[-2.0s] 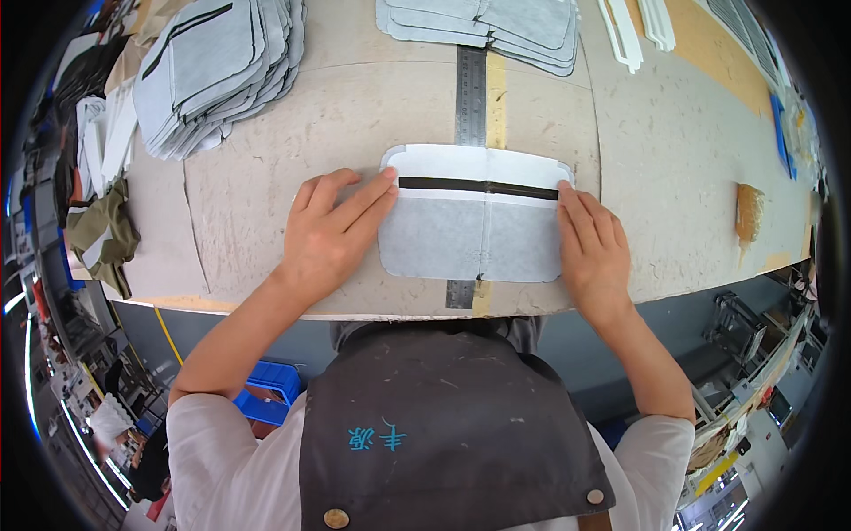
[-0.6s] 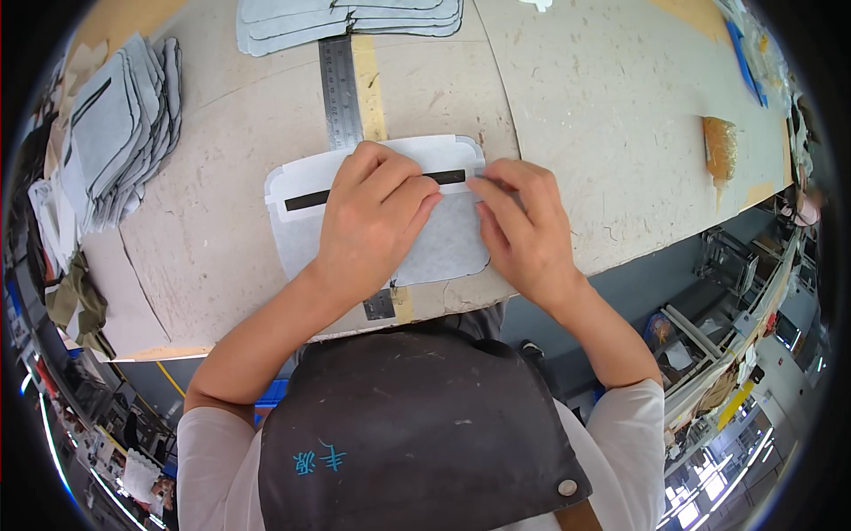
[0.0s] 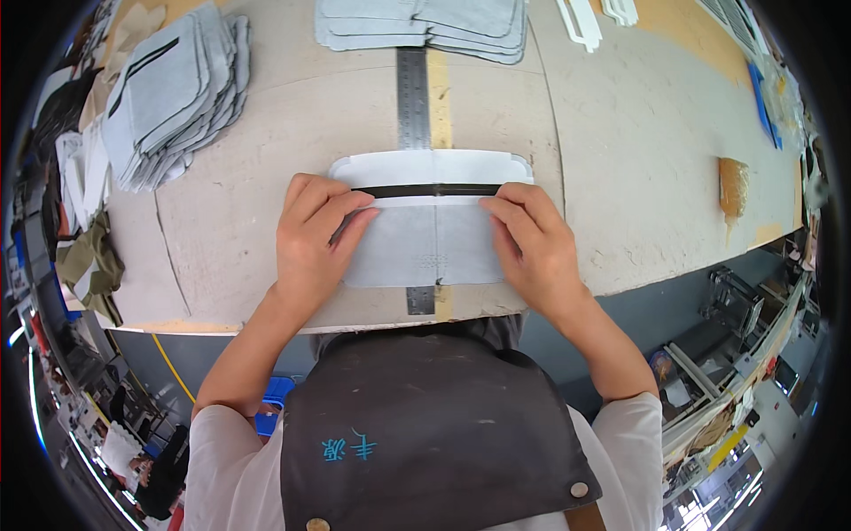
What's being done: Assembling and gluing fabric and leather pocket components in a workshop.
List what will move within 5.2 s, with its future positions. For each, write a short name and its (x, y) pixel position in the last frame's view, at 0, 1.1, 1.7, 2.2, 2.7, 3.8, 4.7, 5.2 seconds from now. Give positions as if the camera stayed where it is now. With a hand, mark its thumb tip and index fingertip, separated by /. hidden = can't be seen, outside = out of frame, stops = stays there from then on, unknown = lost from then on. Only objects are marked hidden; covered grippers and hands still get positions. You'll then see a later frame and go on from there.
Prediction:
left hand: (364, 212)/(365, 197) (405, 249)/(424, 215) (414, 178)/(418, 149) (420, 179)/(420, 163) (428, 178)/(429, 168) (460, 145)/(438, 146) (428, 151)/(414, 147) (358, 177)/(353, 174)
right hand: (500, 228)/(488, 200) (483, 238)/(468, 209) (490, 154)/(483, 136) (462, 155)/(471, 143) (474, 115)/(477, 109) (495, 215)/(489, 191) (492, 215)/(461, 175) (465, 208)/(430, 176)

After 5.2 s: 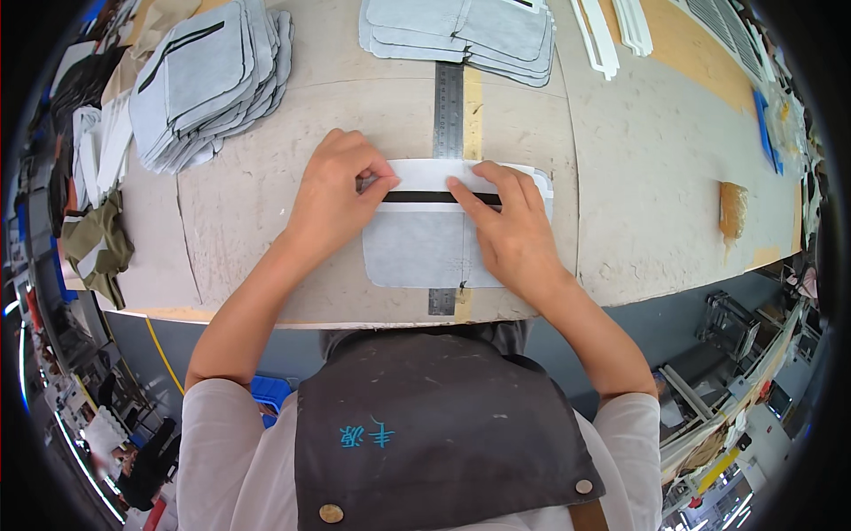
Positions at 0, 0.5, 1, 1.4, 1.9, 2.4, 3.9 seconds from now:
gray pocket panel with black slot and white facing: (456, 224) (459, 226) (459, 226) (459, 226) (459, 226) (458, 224) (461, 202)
left hand: (388, 182)/(384, 178) (438, 225)/(458, 175) (436, 242)/(445, 175) (373, 257)/(376, 189) (361, 263)/(378, 218) (411, 185)/(407, 170) (380, 173)/(376, 167)
right hand: (486, 219)/(457, 186) (495, 223)/(479, 179) (480, 216)/(474, 172) (501, 236)/(502, 181) (525, 256)/(530, 201) (539, 193)/(545, 174) (550, 178)/(547, 164)

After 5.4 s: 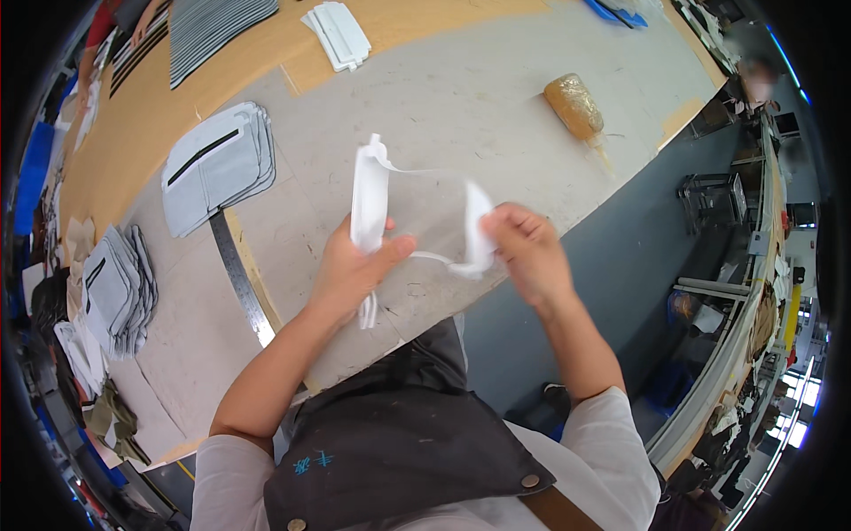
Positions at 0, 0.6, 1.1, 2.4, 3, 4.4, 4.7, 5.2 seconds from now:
bunch of white slotted strips: (370, 212) (366, 226) (409, 204) (296, 231) (348, 246) (351, 227) (303, 242) (299, 248)
white slotted strip: (472, 228) (513, 164) (501, 156) stops
white slotted strip: hidden hidden (443, 263) (472, 183) stops
white slotted strip: hidden hidden hidden (545, 133) (413, 205) stops
white slotted strip: hidden hidden hidden hidden hidden (393, 270) (571, 141) (318, 84)
left hand: (404, 237)/(383, 222) (394, 225)/(393, 225) (428, 224)/(423, 220) (296, 207)/(314, 215) (360, 229)/(375, 237) (394, 236)/(385, 232) (337, 256)/(328, 230) (319, 228)/(332, 215)
right hand: (485, 218)/(478, 225) (535, 197)/(545, 198) (455, 250)/(460, 260) (577, 172)/(563, 193) (501, 214)/(501, 189) (408, 252)/(404, 263) (597, 129)/(586, 134) (350, 70)/(356, 75)

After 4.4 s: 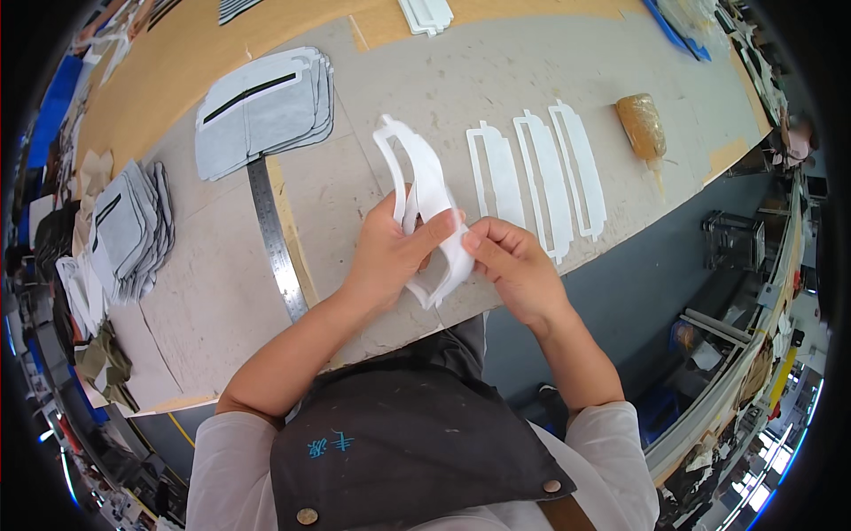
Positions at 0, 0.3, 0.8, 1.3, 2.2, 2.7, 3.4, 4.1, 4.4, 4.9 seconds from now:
bunch of white slotted strips: (418, 199) (360, 207) (354, 212) (430, 199) (431, 211) stops
white slotted strip: (452, 252) (655, 167) (392, 43) (378, 62) stops
amber glue squeeze bottle: (641, 127) (641, 127) (641, 127) (641, 127) (641, 127) (641, 127) (641, 105) (506, 75) (504, 72) (502, 69)
left hand: (455, 217)/(441, 209) (390, 227)/(380, 196) (375, 193)/(388, 181) (452, 188)/(446, 174) (469, 224)/(467, 156) (539, 234)/(541, 166) (438, 243)/(457, 213) (404, 221)/(404, 182) stops
right hand: (465, 235)/(457, 245) (669, 158)/(658, 159) (427, 36)/(429, 43) (497, 214)/(493, 200) (522, 208)/(520, 178) (571, 130)/(575, 90) (628, 106)/(644, 96) (499, 68)/(499, 59) (493, 66)/(501, 54) (486, 66)/(492, 52)

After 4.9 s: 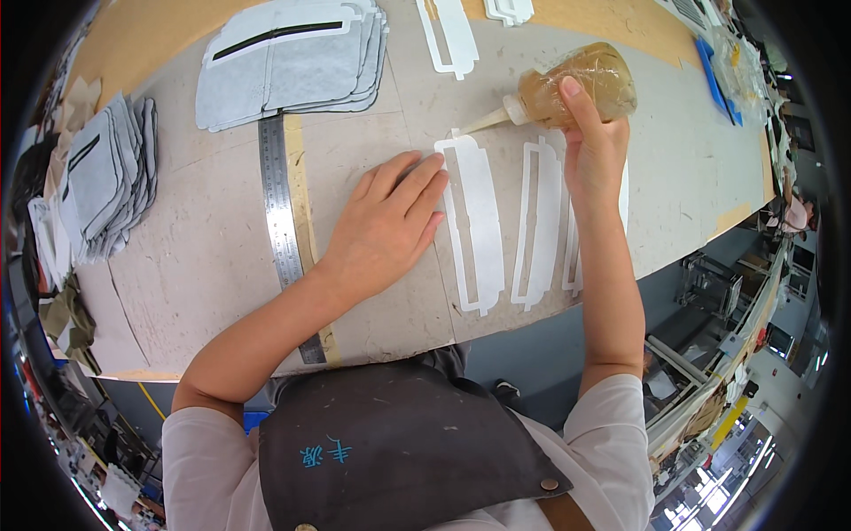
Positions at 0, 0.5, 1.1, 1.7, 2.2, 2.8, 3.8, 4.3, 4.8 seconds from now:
amber glue squeeze bottle: (578, 89) (577, 117) (580, 206) (625, 159) (575, 107) (571, 164) (585, 215) (602, 119) (605, 187)
left hand: (430, 218)/(442, 177) (427, 216)/(440, 176) (422, 205)/(436, 168) (422, 209)/(434, 171) (430, 214)/(432, 174) (425, 208)/(429, 169) (416, 202)/(430, 169) stops
right hand: (566, 82)/(568, 66) (568, 111)/(568, 95) (573, 205)/(573, 176) (633, 159)/(611, 127) (566, 99)/(568, 87) (560, 158)/(559, 140) (589, 213)/(581, 184) (597, 114)/(599, 97) (602, 182)/(600, 159)

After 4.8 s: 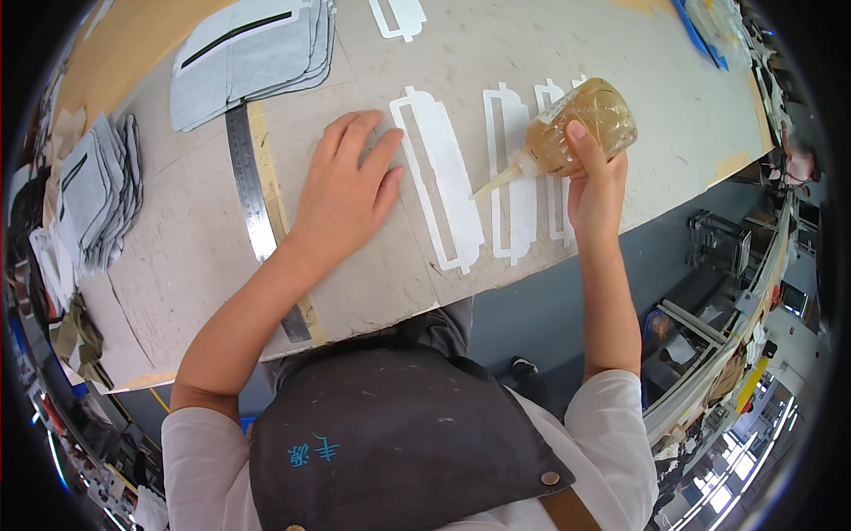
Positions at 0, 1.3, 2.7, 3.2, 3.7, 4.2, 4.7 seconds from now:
amber glue squeeze bottle: (581, 129) (612, 105) (608, 79) (601, 94) (596, 163) (607, 197) (634, 105)
right hand: (575, 122)/(574, 103) (612, 93)/(608, 85) (606, 69)/(605, 58) (597, 86)/(595, 75) (590, 157)/(590, 139) (598, 197)/(602, 169) (639, 96)/(635, 87)

